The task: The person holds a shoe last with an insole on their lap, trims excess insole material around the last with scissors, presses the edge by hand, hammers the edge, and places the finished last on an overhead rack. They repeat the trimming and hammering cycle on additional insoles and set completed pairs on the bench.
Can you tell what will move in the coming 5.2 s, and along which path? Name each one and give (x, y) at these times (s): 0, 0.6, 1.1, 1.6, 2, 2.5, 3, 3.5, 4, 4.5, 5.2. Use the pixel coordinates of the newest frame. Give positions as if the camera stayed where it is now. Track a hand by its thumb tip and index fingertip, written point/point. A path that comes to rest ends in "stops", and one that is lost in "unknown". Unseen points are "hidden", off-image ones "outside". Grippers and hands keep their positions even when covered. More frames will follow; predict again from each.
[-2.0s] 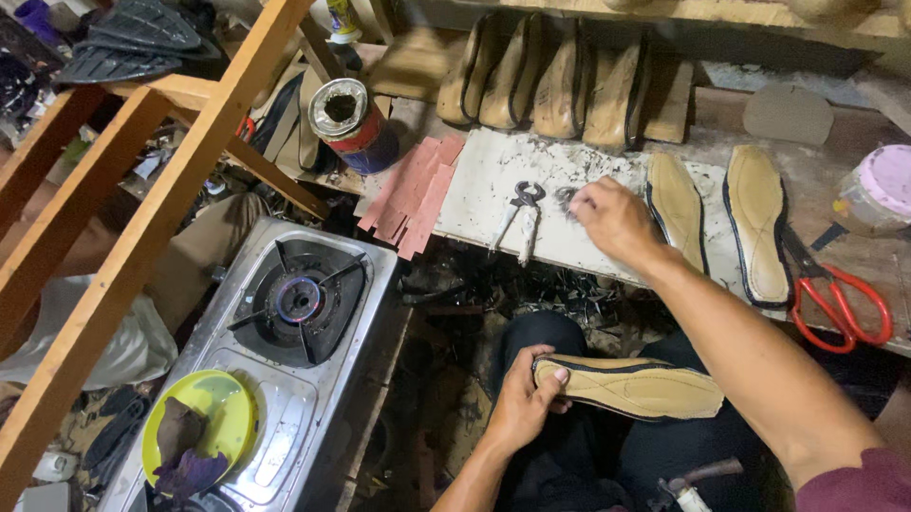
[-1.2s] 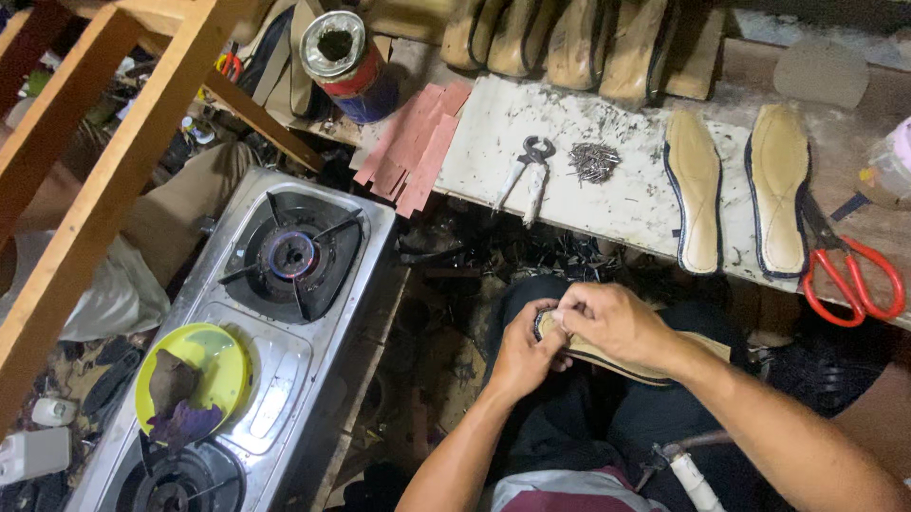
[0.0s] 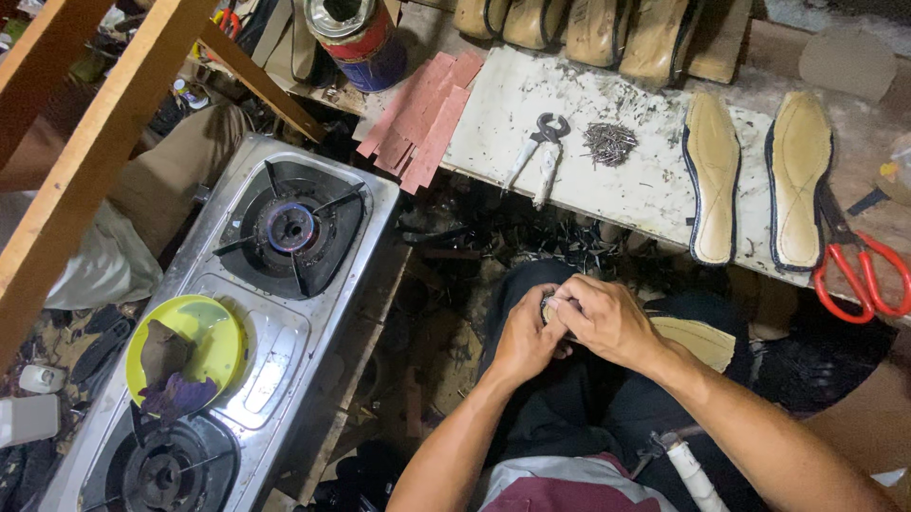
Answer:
wooden shoe last: hidden hidden (633, 361) (644, 321) (633, 320) (647, 322) (617, 321) (674, 365) (626, 385) (617, 376) (594, 369)
tan insole with black edge: (680, 341) (688, 343) (643, 344) (664, 347) (658, 347) (662, 349) (633, 348) (686, 395) (620, 421) (613, 416) (574, 378)
hammer with white wrapped handle: (689, 469) (689, 469) (688, 471) (619, 361) (599, 354) (626, 362) (676, 443) hidden hidden hidden (701, 465)
left hand: (568, 307)/(561, 290) (568, 316)/(564, 297) (571, 312)/(562, 293) (570, 315)/(563, 298) (565, 318)/(563, 297) (568, 318)/(564, 302) (563, 322)/(556, 302) (594, 397)/(580, 368) (630, 427)/(623, 364) (618, 401)/(621, 376) (562, 327)/(570, 322)
right hand: (554, 305)/(564, 302) (547, 306)/(559, 305) (672, 501)/(679, 435) (619, 399)/(619, 362) (596, 380)/(597, 344) (610, 385)/(614, 340) (673, 478)/(690, 430) (723, 408)/(756, 372) (618, 440)/(646, 384) (615, 431)/(634, 379) (640, 153)/(636, 136)

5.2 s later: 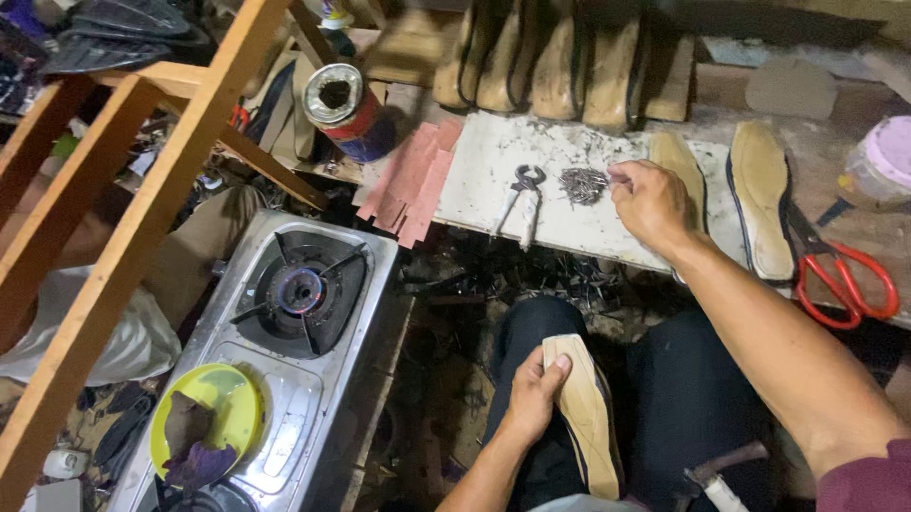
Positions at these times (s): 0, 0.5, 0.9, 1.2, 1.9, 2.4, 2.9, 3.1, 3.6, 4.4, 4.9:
wooden shoe last: (602, 398) (608, 398) (613, 397) (599, 446) (615, 456) (610, 454) (611, 456) (613, 454) (611, 458) (610, 450) (618, 450)
tan insole with black edge: (584, 410) (587, 406) (589, 404) (629, 414) (651, 438) (648, 436) (645, 440) (649, 439) (647, 441) (644, 436) (647, 433)
hammer with white wrapped handle: (720, 488) (720, 488) (720, 488) (720, 488) (720, 488) (720, 488) (720, 488) (720, 488) outside (732, 454) (724, 497)
left hand: (565, 359)/(573, 353) (571, 354)/(580, 348) (578, 350)/(585, 344) (639, 365)/(637, 356) (673, 410)/(676, 383) (675, 408)/(680, 382) (668, 407)/(670, 394) (669, 405)/(667, 397) (664, 403)/(661, 399) (672, 415)/(659, 375) (676, 422)/(659, 371)
right hand: (612, 187)/(607, 173) (627, 198)/(619, 186) (700, 359)/(684, 339) (728, 395)/(719, 373) (689, 409)/(682, 403) (689, 405)/(685, 396) (681, 411)/(678, 399) (699, 434)/(693, 410) outside/(735, 506) (716, 476)/(722, 465) outside/(727, 471)

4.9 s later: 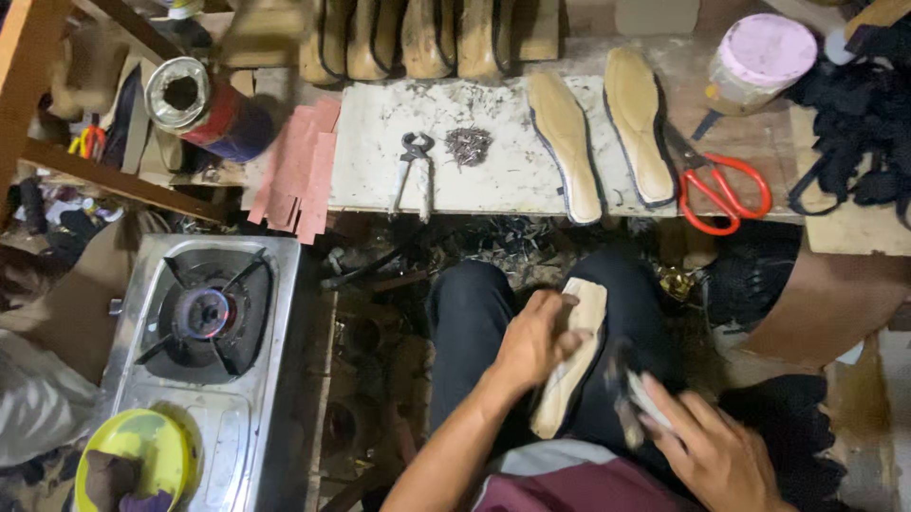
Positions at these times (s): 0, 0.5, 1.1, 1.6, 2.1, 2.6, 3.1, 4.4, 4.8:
wooden shoe last: (546, 383) (550, 380) (482, 376) (502, 412) (506, 424) (523, 421) (548, 411) (407, 351) (404, 361)
tan insole with black edge: (571, 361) (523, 350) (460, 300) (462, 309) (473, 330) (500, 330) (540, 324) (432, 306) (426, 315)
hammer with white wrapped handle: (643, 401) (663, 383) stops
red-handled scissors: (707, 174) (707, 174) (708, 193) (567, 389) (570, 403) (580, 393) (622, 336) (573, 383) (578, 401)
left hand: (594, 344)/(574, 301) (548, 348)/(551, 289) (467, 321)/(473, 314) (453, 336)/(469, 318) (459, 356)/(482, 337) (489, 359)/(508, 336) (531, 353)/(547, 320) (491, 362)/(483, 333) (493, 381)/(492, 352)
right hand: (653, 431)/(648, 377) (702, 292)/(713, 262) (705, 238)/(722, 198) (564, 414)/(571, 382) (565, 416)/(573, 395) (572, 403)/(579, 376) (590, 371)/(606, 349) (559, 408)/(564, 361) (562, 416)/(572, 386)

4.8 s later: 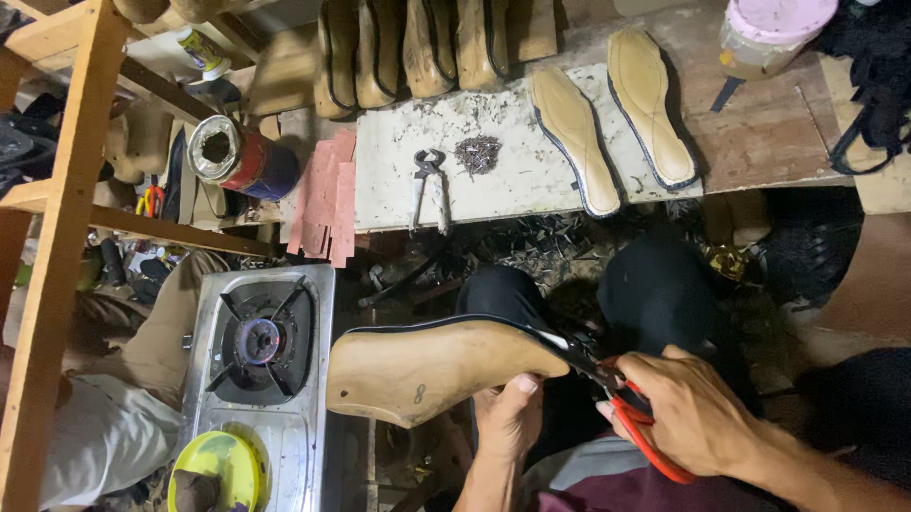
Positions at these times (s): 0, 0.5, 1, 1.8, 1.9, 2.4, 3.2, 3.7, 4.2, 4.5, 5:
wooden shoe last: (438, 367) (433, 395) (454, 382) (539, 369) (523, 388) (546, 424) (549, 378) (581, 335) (557, 260) outside outside
tan insole with black edge: (455, 320) (446, 341) (465, 338) (462, 307) (473, 313) (536, 346) (548, 313) (593, 275) (576, 155) outside outside
red-handled scissors: (619, 395) (631, 406) (626, 396) (658, 361) (640, 362) (601, 379) (716, 115) (736, 125) stops
left hand: (530, 381)/(526, 352) (536, 410)/(531, 383) (547, 416)/(536, 382) (444, 339)/(449, 317) (460, 337)/(463, 317) (537, 372)/(543, 357) (525, 333)/(524, 305) (530, 369)/(536, 321) (542, 354)/(508, 282) (509, 122)/(427, 50) outside
right hand: (606, 412)/(614, 380) (620, 419)/(640, 399) (619, 407)/(648, 402) (636, 364)/(627, 355) (619, 385)/(625, 365) (595, 425)/(599, 363) (698, 159)/(730, 128) (607, 296)/(601, 287) (659, 244)/(644, 222) (613, 317)/(611, 292) (612, 325)/(607, 308)

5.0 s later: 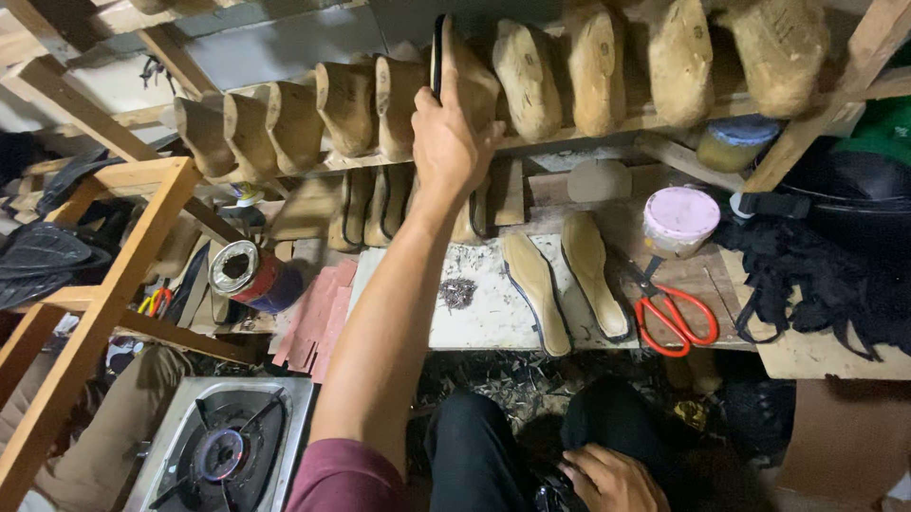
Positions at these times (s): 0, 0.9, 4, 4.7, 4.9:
tan insole with black edge: (437, 60) (433, 92) stops
wooden shoe last: (397, 105) (405, 297) (343, 93) (305, 258) (461, 396)
left hand: (495, 130)/(446, 66) (347, 347)/(364, 320) (342, 167)/(325, 108) (270, 340)/(233, 310) (395, 429)/(390, 410)
right hand: (572, 469)/(567, 451) (564, 469)/(565, 457) (554, 437)/(556, 422) (575, 401)/(574, 378) (569, 366)/(552, 332)

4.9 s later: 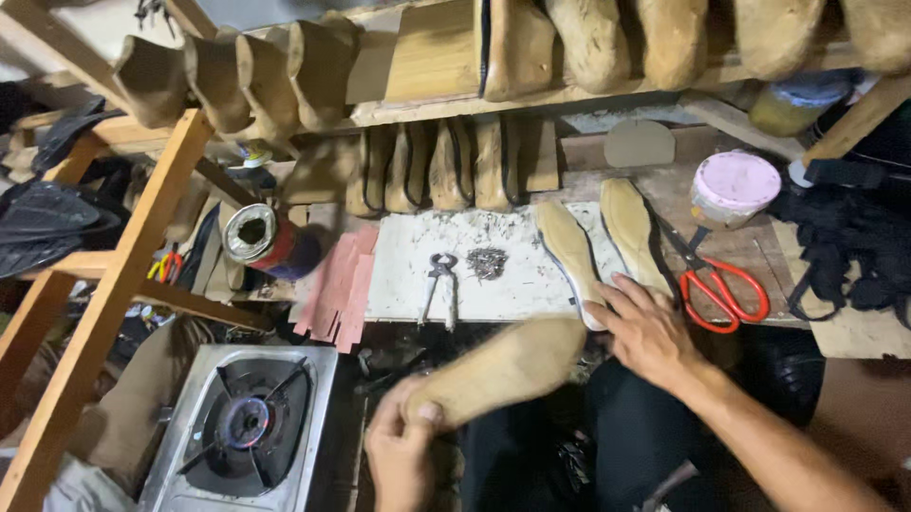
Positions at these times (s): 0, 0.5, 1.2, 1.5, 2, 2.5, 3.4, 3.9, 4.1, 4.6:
wooden shoe last: (495, 370) (554, 409) (498, 414) (484, 413) (491, 405) (554, 423) (552, 403) (558, 389) stops
tan insole with black edge: (572, 260) (689, 316) (601, 406) (571, 404) (570, 407) (575, 452) (578, 424) (582, 408) stops
left hand: (429, 403)/(421, 382) (517, 445)/(477, 387) (514, 439)/(493, 391) (506, 439)/(493, 392) (517, 446)/(484, 389) (497, 461)/(491, 433) (512, 424)/(507, 407) (516, 407)/(511, 394) stops
right hand: (605, 340)/(589, 306) (723, 340)/(754, 317) (557, 429)/(546, 409) (528, 432)/(518, 410) (527, 437)/(520, 414) (635, 437)/(637, 383) (624, 382)/(625, 345) (488, 274)/(486, 261) (480, 264)/(482, 264) (490, 262)/(494, 261)

